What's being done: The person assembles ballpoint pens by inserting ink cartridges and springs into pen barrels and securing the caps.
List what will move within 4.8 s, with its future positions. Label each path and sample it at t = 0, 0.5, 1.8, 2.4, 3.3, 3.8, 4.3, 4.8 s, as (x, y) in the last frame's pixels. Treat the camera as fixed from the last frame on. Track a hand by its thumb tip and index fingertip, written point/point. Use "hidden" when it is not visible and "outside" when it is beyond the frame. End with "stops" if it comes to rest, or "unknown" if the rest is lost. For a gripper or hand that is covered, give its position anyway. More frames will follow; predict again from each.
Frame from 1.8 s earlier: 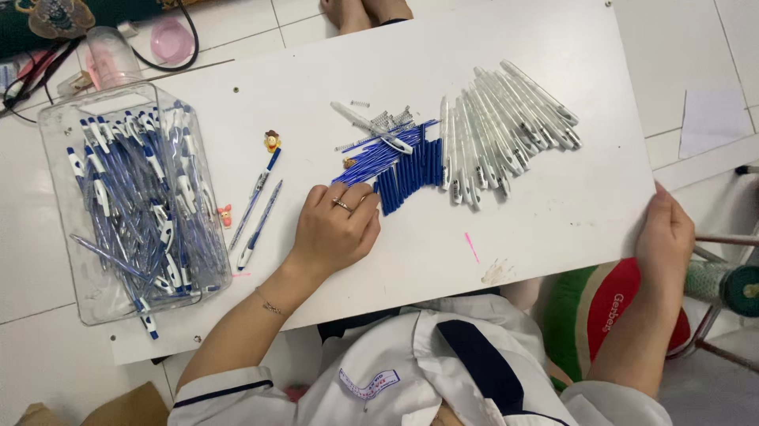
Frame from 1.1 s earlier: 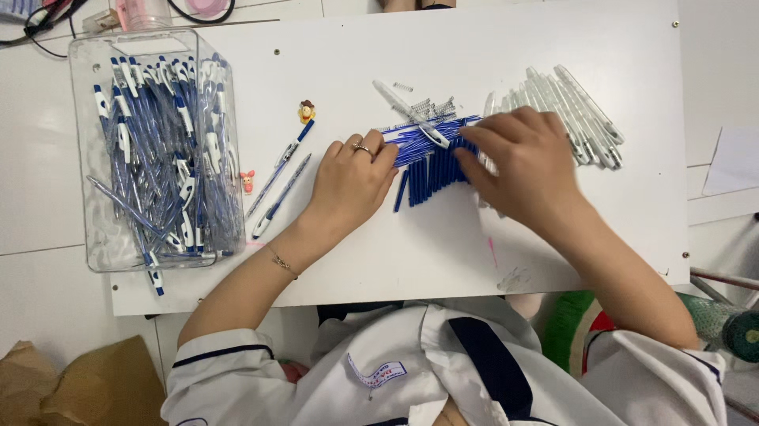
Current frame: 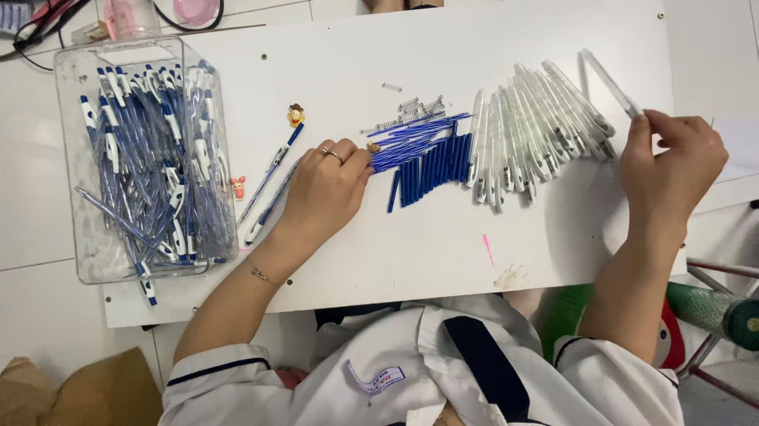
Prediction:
clear pen barrel with white clip: (613, 86) (601, 99) stops
thin blue ink cartridge: hidden hidden (384, 133) (361, 129) (408, 169) (410, 173) stops
left hand: (364, 167)/(363, 164) (372, 171)/(373, 153) (359, 138)/(362, 132) (362, 132)/(358, 132) (408, 171)/(420, 174) (411, 179)/(422, 185) (410, 179)/(421, 173) (403, 177)/(414, 177)
right hand: (643, 119)/(639, 115) (624, 125)/(634, 115) (448, 137)/(448, 128) (432, 139)/(425, 129) (452, 141)/(443, 138) (449, 148)/(445, 141) (422, 193)/(420, 148) (514, 126)/(532, 121)

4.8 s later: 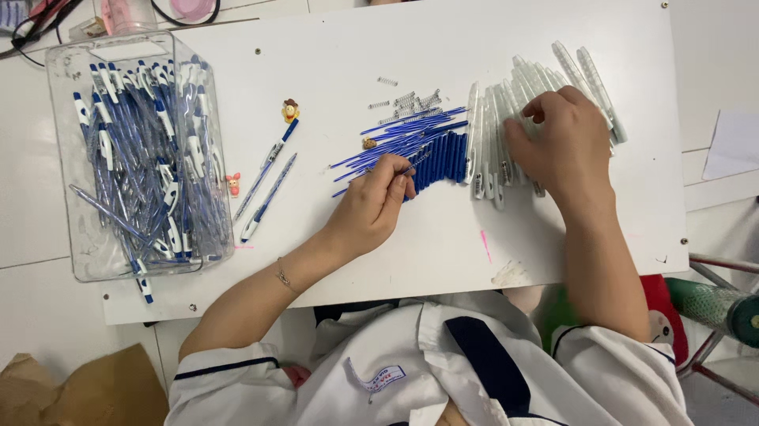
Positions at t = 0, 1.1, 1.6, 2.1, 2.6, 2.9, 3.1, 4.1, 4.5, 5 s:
clear pen barrel with white clip: hidden (466, 148) (386, 188) (355, 174) (376, 168) (378, 170) (378, 169) (357, 175) (357, 181) (365, 186)
dark blue pen plunger cap: hidden hidden hidden hidden (464, 156) (462, 152) (458, 147) (436, 176) (432, 181) (433, 186)
left hand: (399, 175)/(410, 175) (408, 190)/(417, 163) (391, 219)/(404, 197) (372, 175)/(376, 164) (386, 172)/(397, 160) (394, 174)/(402, 159) (399, 175)/(405, 162) (384, 168)/(379, 186) (394, 174)/(381, 194) (399, 180)/(383, 202)
right hand: (513, 122)/(531, 117) (478, 137)/(473, 131) (466, 144)/(454, 165) (453, 165)/(448, 137) (444, 182)/(452, 136) (445, 175)/(463, 127) (448, 163)/(456, 135) (458, 179)/(485, 179) (447, 187)/(465, 194) (449, 185)/(456, 205)

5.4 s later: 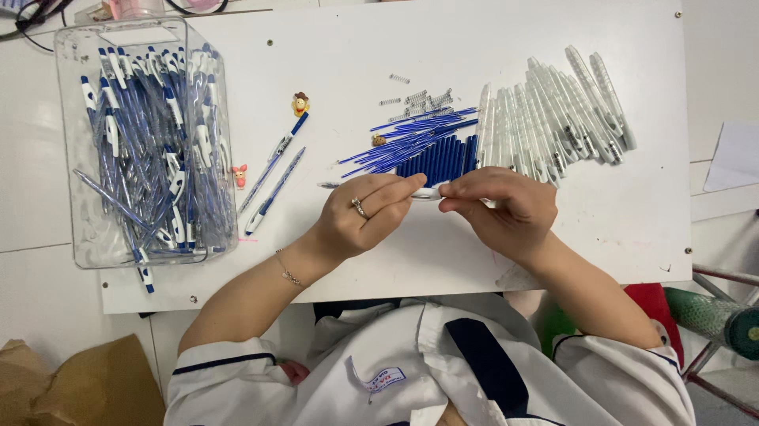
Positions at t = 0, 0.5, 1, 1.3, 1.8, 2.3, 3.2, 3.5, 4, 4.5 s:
clear pen barrel with white clip: (382, 189) (372, 188) (376, 184) (404, 184) (403, 189) (270, 96) hidden hidden hidden hidden
dark blue pen plunger cap: (444, 193) (442, 202) (445, 192) (465, 182) (465, 189) (314, 62) hidden hidden hidden hidden
left hand: (413, 186)/(404, 206) (409, 182)/(386, 203) (404, 178)/(397, 187) (403, 180)/(405, 178) (400, 187)/(402, 183) (231, 120)/(259, 81) (309, 145)/(312, 140) (327, 150)/(325, 145) (352, 157)/(346, 163) (349, 167)/(343, 169)
right hand: (438, 200)/(456, 197) (442, 203)/(450, 188) (434, 195)/(436, 182) (463, 184)/(461, 172) (462, 192)/(463, 183) (452, 200)/(462, 152) (434, 173)/(430, 165) (437, 168)/(429, 146) (446, 110)/(437, 103) (460, 96)/(460, 101)

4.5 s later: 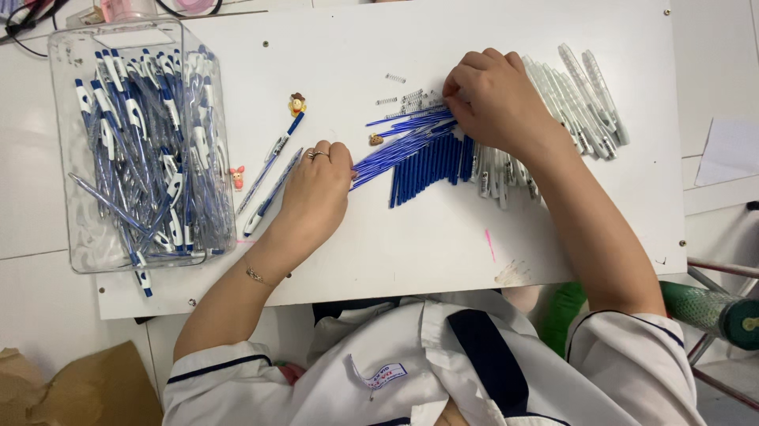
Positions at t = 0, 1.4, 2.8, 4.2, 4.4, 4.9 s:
thin blue ink cartridge: hidden (365, 149) (363, 161) (372, 176) stops
small metal spring: hidden (441, 104) (392, 164) stops
left hand: (345, 168)/(339, 170) (326, 166)/(356, 149) (385, 166)/(388, 176) (384, 173)/(378, 178) stops
right hand: (454, 96)/(453, 101) (448, 104)/(449, 106) (399, 166)/(393, 160) (431, 131)/(423, 110) (488, 111)/(514, 109) (503, 120)/(518, 147)

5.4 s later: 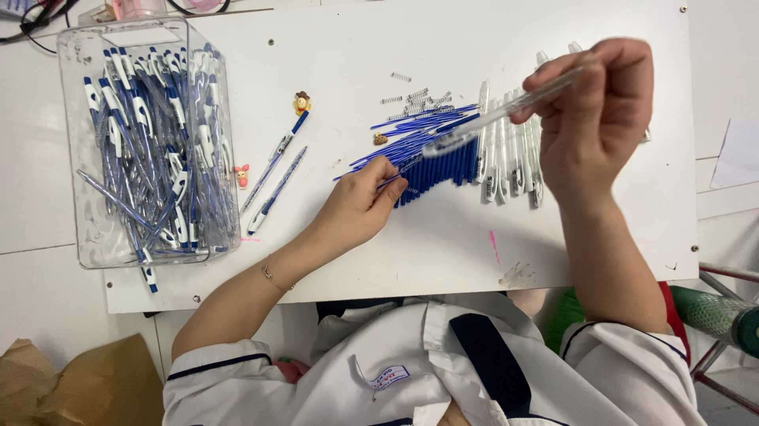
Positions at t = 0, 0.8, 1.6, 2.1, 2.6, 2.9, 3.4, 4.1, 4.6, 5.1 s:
clear pen barrel with white clip: (504, 111) (480, 121) (425, 148) (394, 107) (377, 153) (387, 153) (369, 147) (374, 157) stops
dark blue pen plunger cap: (457, 122) (457, 122) (457, 122) (457, 122) (453, 122) (453, 121) (439, 140) (436, 141) (430, 141) (431, 146)
left hand: (401, 182)/(389, 191) (396, 181)/(386, 189) (320, 26)/(329, 53) (371, 121)/(400, 132) (385, 159)/(390, 184) (395, 170)/(381, 190) (357, 137)/(347, 153) (376, 152)/(360, 153) (383, 154)/(364, 148) (382, 153)/(364, 150)
right hand: (592, 68)/(584, 70) (538, 87)/(540, 87) (442, 173)/(431, 170) (410, 170)/(406, 157) (469, 126)/(466, 119) (474, 126)/(472, 122) (473, 131)/(460, 137) (471, 128)/(448, 137) (455, 129)/(436, 144) (458, 135)/(438, 155)

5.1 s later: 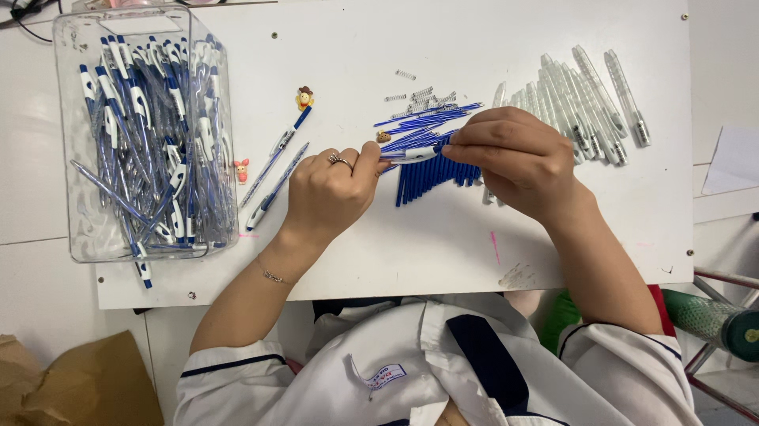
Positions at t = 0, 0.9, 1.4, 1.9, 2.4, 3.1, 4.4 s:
clear pen barrel with white clip: (379, 160) (384, 166) (382, 165) (383, 165) (383, 165) (393, 171) hidden
left hand: (387, 153)/(369, 149) (395, 157)/(374, 157) (393, 155)/(371, 157) (394, 156)/(370, 157) (393, 157)/(371, 162) (402, 167)/(377, 171) (149, 120)/(124, 129)
right hand: (466, 136)/(446, 156) (439, 150)/(438, 158) (439, 144)/(437, 147) (439, 143)/(440, 146) (435, 142)/(437, 145) (440, 140)/(439, 140) (434, 148)/(435, 147)

